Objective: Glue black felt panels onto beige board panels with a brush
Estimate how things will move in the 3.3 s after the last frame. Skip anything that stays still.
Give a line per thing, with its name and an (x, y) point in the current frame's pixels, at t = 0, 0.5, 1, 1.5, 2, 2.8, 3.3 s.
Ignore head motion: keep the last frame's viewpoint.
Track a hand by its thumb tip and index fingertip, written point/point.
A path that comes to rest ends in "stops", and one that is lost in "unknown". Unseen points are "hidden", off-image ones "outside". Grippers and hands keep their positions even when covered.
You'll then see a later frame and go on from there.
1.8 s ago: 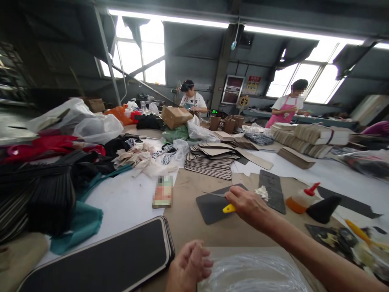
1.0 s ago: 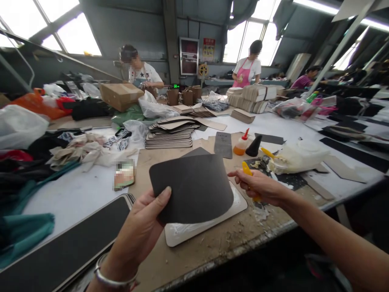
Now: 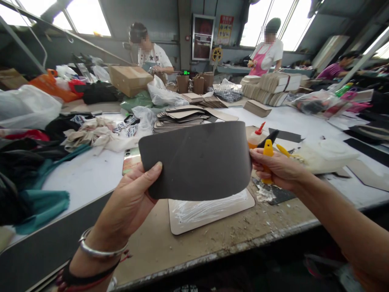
black felt panel: (196, 161) (209, 205) (209, 205) (209, 205) (213, 202) (207, 206) (205, 207)
yellow-handled glue brush: (267, 162) (251, 196) (252, 196) (251, 194) (252, 192) (248, 191) (252, 189)
left hand: (163, 165)/(167, 153) (177, 210)/(171, 221) (175, 209)/(170, 221) (175, 209)/(170, 219) (174, 210)/(171, 212) (180, 205)/(173, 217) (172, 209)/(167, 220)
right hand: (250, 154)/(257, 161) (250, 196)/(250, 199) (250, 196)/(250, 201) (247, 193)/(248, 199) (247, 193)/(249, 198) stops

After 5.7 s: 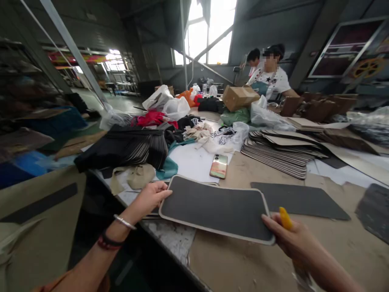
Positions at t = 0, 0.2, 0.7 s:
black felt panel: (216, 208) (185, 194) (181, 197)
beige board panel: (216, 210) (184, 195) (180, 198)
yellow-handled glue brush: hidden (241, 207) (229, 201)
left hand: (175, 191)/(168, 196) (150, 183)/(143, 188) (148, 188)/(142, 195)

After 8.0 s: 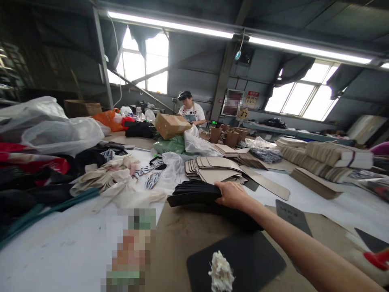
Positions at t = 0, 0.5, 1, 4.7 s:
stack of beige board panels: (210, 203) (283, 266) outside outside
right hand: (218, 199)/(216, 190) (298, 273)/(282, 252) unknown

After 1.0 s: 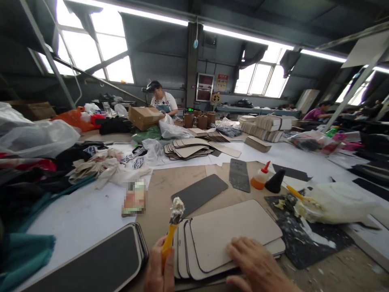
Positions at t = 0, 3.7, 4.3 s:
yellow-handled glue brush: (170, 235) hidden (213, 243)
stack of beige board panels: (228, 237) (219, 254) (219, 254)
left hand: (169, 245)/(166, 236) outside/(189, 275) outside/(182, 286)

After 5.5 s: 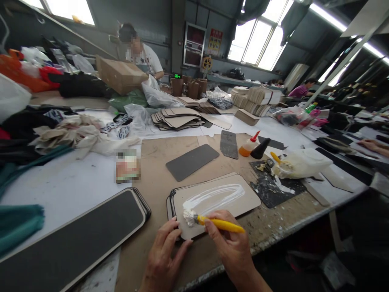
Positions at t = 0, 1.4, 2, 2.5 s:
yellow-handled glue brush: (216, 223) (255, 202) (285, 204) (274, 194)
right hand: (208, 223)/(205, 221) (244, 201)/(242, 200) (279, 200)/(278, 200) (266, 190)/(265, 189)

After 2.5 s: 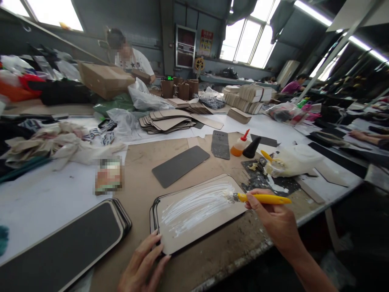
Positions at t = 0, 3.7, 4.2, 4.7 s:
black felt panel: (181, 165) (196, 243) (210, 256) (213, 230)
yellow-handled glue brush: (260, 198) (235, 251) (269, 237) (265, 199)
right hand: (250, 195)/(251, 193) (228, 236)/(231, 242) (256, 237)/(254, 241) (257, 199)/(256, 200)

